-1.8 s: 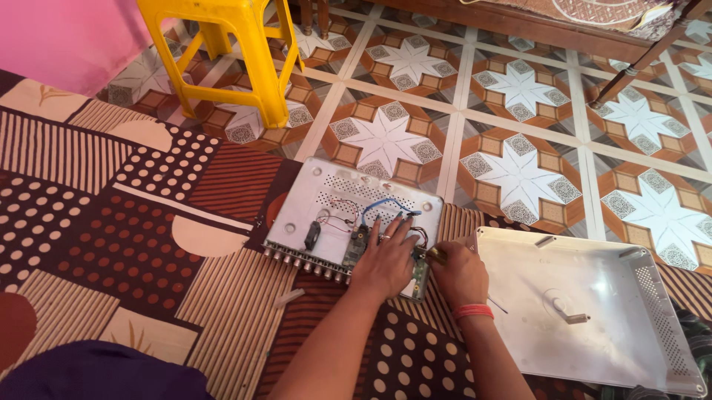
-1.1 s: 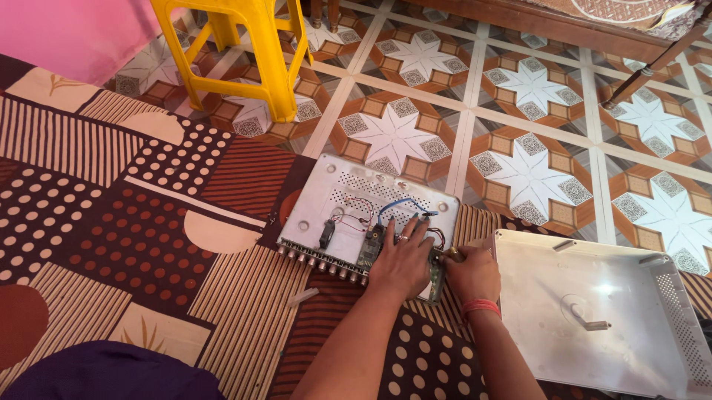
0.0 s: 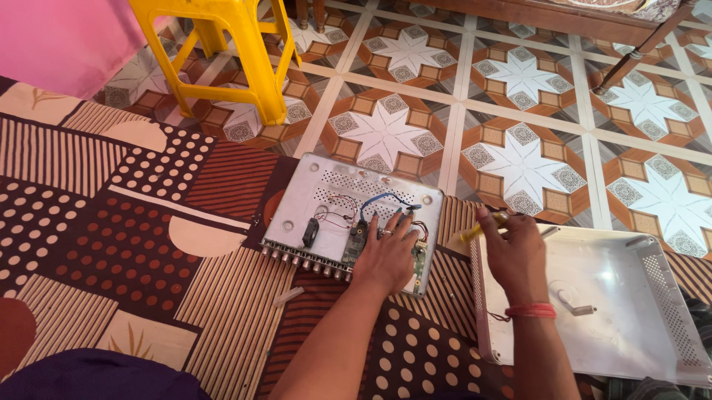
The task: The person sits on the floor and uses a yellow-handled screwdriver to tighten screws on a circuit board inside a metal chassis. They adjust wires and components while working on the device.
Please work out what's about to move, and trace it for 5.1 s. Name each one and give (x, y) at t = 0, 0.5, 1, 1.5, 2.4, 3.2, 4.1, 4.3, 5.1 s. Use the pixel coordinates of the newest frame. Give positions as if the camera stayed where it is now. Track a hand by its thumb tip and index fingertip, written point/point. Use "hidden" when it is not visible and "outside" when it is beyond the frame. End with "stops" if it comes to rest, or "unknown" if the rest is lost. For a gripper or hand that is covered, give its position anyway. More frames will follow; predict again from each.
yellow-handled screwdriver: (472, 233) (452, 244) (450, 244) (451, 242) (447, 237) (445, 238) stops
right hand: (480, 213)/(492, 225) (458, 239)/(462, 232) (453, 240)/(458, 234) (456, 238)/(460, 229) (453, 233)/(459, 221) (452, 233)/(459, 221) (451, 233)/(457, 222) (451, 233)/(457, 222) (437, 229)/(460, 231)

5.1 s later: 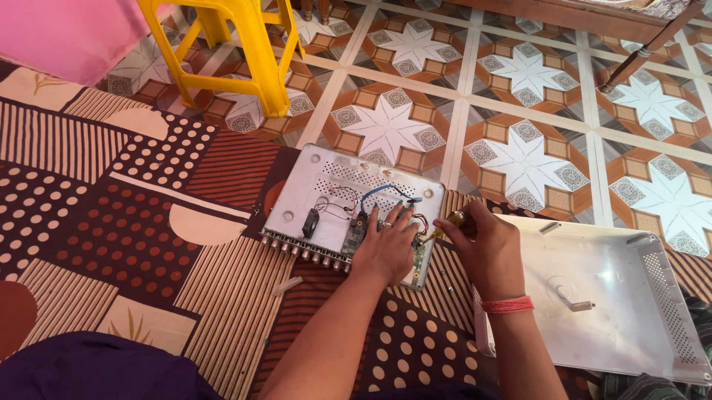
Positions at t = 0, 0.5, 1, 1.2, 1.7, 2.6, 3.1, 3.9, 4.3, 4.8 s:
left hand: (409, 246)/(414, 223) (440, 241)/(429, 227) (437, 236)/(435, 223) (435, 236)/(434, 225) (441, 234)/(434, 224) (443, 236)/(443, 222) (438, 235)/(439, 222) stops
right hand: (438, 222)/(461, 225) (437, 218)/(461, 223) (438, 218)/(459, 212) (448, 220)/(446, 199) (440, 219)/(447, 206) (448, 211)/(473, 214) (460, 216)/(465, 199) stops

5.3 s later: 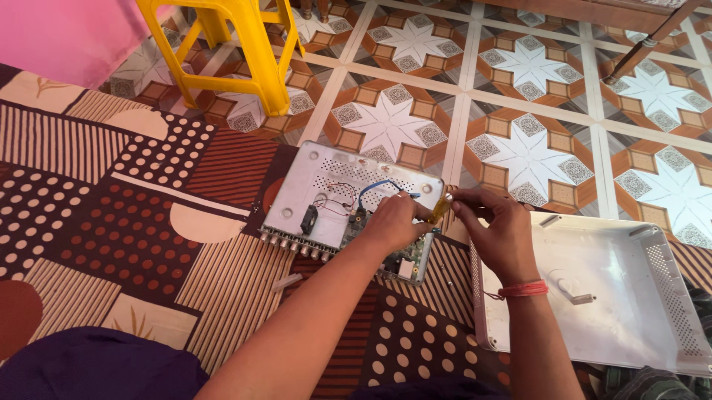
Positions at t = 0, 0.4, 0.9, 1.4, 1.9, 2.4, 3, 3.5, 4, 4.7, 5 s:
yellow-handled screwdriver: (438, 211) (441, 216) (445, 215) (441, 215) (438, 212) (445, 222) (440, 215) (438, 217) (442, 220) (471, 221) (462, 222)
left hand: (430, 229)/(432, 216) (436, 234)/(436, 217) (436, 230)/(439, 218) (433, 230)/(434, 219) (430, 229)/(433, 219) (437, 241)/(438, 226) (434, 233)/(435, 222) (431, 233)/(436, 225) (404, 246)/(406, 212) stops
right hand: (454, 205)/(454, 191) (451, 203)/(460, 191) (458, 206)/(464, 190) (453, 207)/(458, 194) (457, 206)/(458, 187) (458, 206)/(464, 198) (450, 210)/(459, 200) (446, 213)/(456, 195) (445, 217)/(455, 200) (479, 207)/(484, 203) (449, 221)/(455, 223)

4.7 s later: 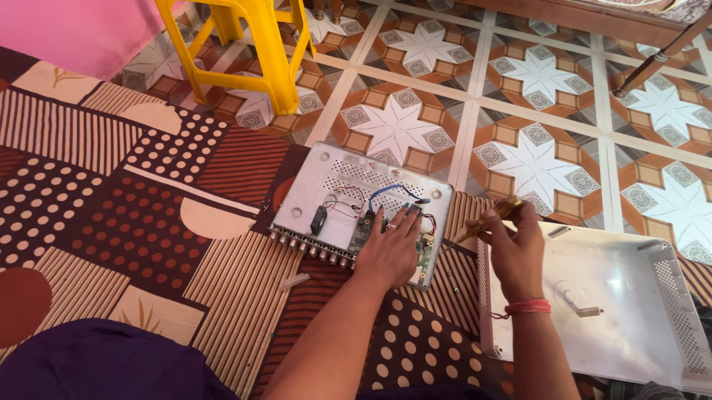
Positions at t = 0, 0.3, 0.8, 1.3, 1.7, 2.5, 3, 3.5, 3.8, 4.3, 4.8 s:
yellow-handled screwdriver: (481, 226) (470, 226) (454, 236) stops
left hand: (412, 248)/(417, 217) (412, 248)/(416, 215) (412, 248)/(420, 231) (412, 253)/(426, 239) (410, 254)/(425, 237) (409, 244)/(417, 211) stops
right hand: (489, 212)/(494, 208) (458, 225)/(463, 227) (438, 241)/(452, 247) (436, 242)/(447, 243) (438, 244)/(446, 242) (436, 240)/(448, 244) (434, 241)/(447, 245) (435, 243)/(447, 245) (433, 248)/(445, 247) (440, 242)/(442, 239) (436, 243)/(443, 240)

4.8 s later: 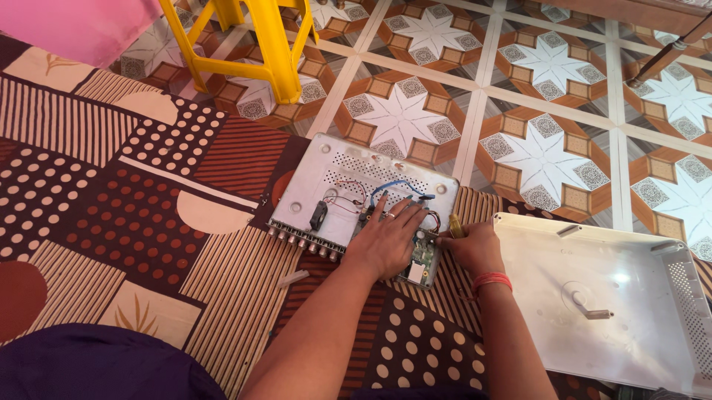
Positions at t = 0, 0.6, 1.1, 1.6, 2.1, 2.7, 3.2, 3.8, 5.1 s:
right hand: (439, 242)/(447, 239) (439, 240)/(448, 239) (437, 239)/(447, 238) (439, 240)/(448, 240) (437, 243)/(449, 243) (436, 243)/(461, 251) (437, 243)/(454, 252) (453, 227)/(463, 242) (449, 219)/(467, 216)

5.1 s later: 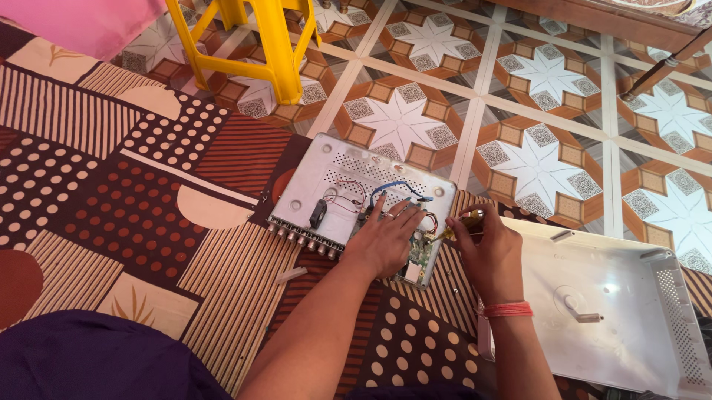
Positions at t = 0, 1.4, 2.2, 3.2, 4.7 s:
right hand: (450, 221)/(467, 218) (449, 216)/(461, 215) (450, 206)/(450, 204) (478, 176)/(459, 207) (438, 242)/(451, 242)

